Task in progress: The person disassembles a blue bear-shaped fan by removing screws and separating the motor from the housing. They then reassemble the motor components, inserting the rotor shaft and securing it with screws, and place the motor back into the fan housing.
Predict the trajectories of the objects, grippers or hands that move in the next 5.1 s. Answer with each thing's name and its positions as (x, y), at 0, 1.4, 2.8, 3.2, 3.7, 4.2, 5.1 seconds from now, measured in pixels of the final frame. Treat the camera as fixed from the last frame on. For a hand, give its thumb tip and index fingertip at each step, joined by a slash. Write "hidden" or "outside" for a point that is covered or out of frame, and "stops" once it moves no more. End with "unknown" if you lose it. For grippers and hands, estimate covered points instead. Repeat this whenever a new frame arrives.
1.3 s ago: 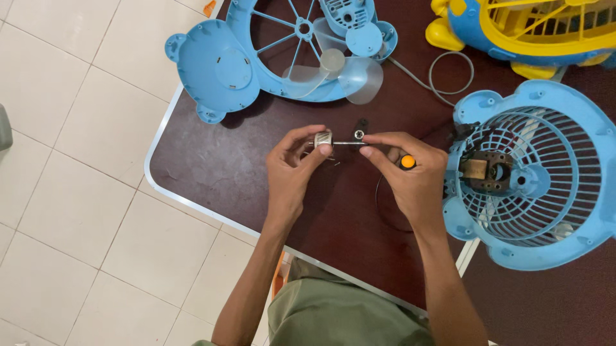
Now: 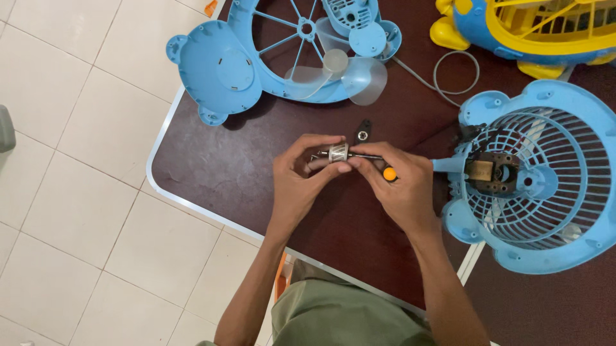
metal motor rotor with shaft: (342, 154) (312, 143) (319, 145) (338, 152) (344, 154) (348, 159) (359, 163)
orange and black screwdriver: (390, 174) (407, 184) (397, 167) (425, 175) (430, 169) (408, 182) (445, 189)
left hand: (346, 165)/(337, 137) (319, 153)/(306, 132) (328, 156)/(313, 136) (348, 165)/(332, 140) (352, 168)/(337, 141) (356, 173)/(346, 147) (367, 177)/(358, 151)
right hand: (351, 160)/(354, 147) (346, 166)/(353, 164) (370, 144)/(367, 140) (388, 147)/(395, 140) (394, 149)/(399, 142) (402, 158)/(397, 154) (403, 165)/(405, 149)

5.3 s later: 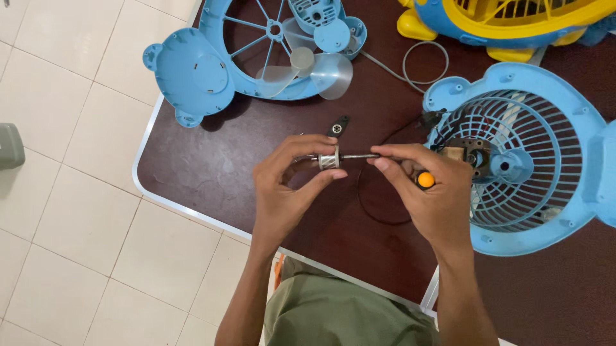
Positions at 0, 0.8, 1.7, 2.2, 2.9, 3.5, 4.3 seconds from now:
metal motor rotor with shaft: (333, 159) (357, 151) (427, 161) (429, 164) (426, 162) (427, 169) (427, 159)
orange and black screwdriver: (424, 180) (444, 181) (518, 199) (519, 200) (515, 196) (486, 200) (508, 192)
left hand: (340, 173)/(332, 146) (361, 163)/(355, 138) (431, 174)/(432, 148) (436, 176)/(437, 151) (429, 176)/(433, 150) (428, 182)/(429, 159) (423, 173)/(423, 150)
right hand: (376, 160)/(379, 145) (398, 160)/(401, 144) (467, 175)/(476, 160) (465, 179)/(475, 167) (475, 179)/(473, 170) (476, 185)/(464, 177) (479, 167)/(468, 167)

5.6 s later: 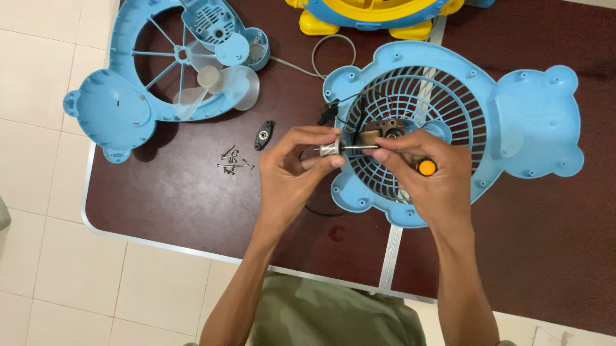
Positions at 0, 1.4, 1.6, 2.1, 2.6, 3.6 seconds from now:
metal motor rotor with shaft: (334, 148) (332, 157) (333, 158) (333, 155) (330, 160) (328, 161)
orange and black screwdriver: (425, 167) (417, 173) (414, 173) (418, 172) (411, 178) (394, 184)
right hand: (376, 153)/(379, 142) (369, 162)/(372, 151) (370, 159)/(372, 150) (372, 159)/(376, 141) (368, 165)/(369, 152) (366, 165)/(369, 157)

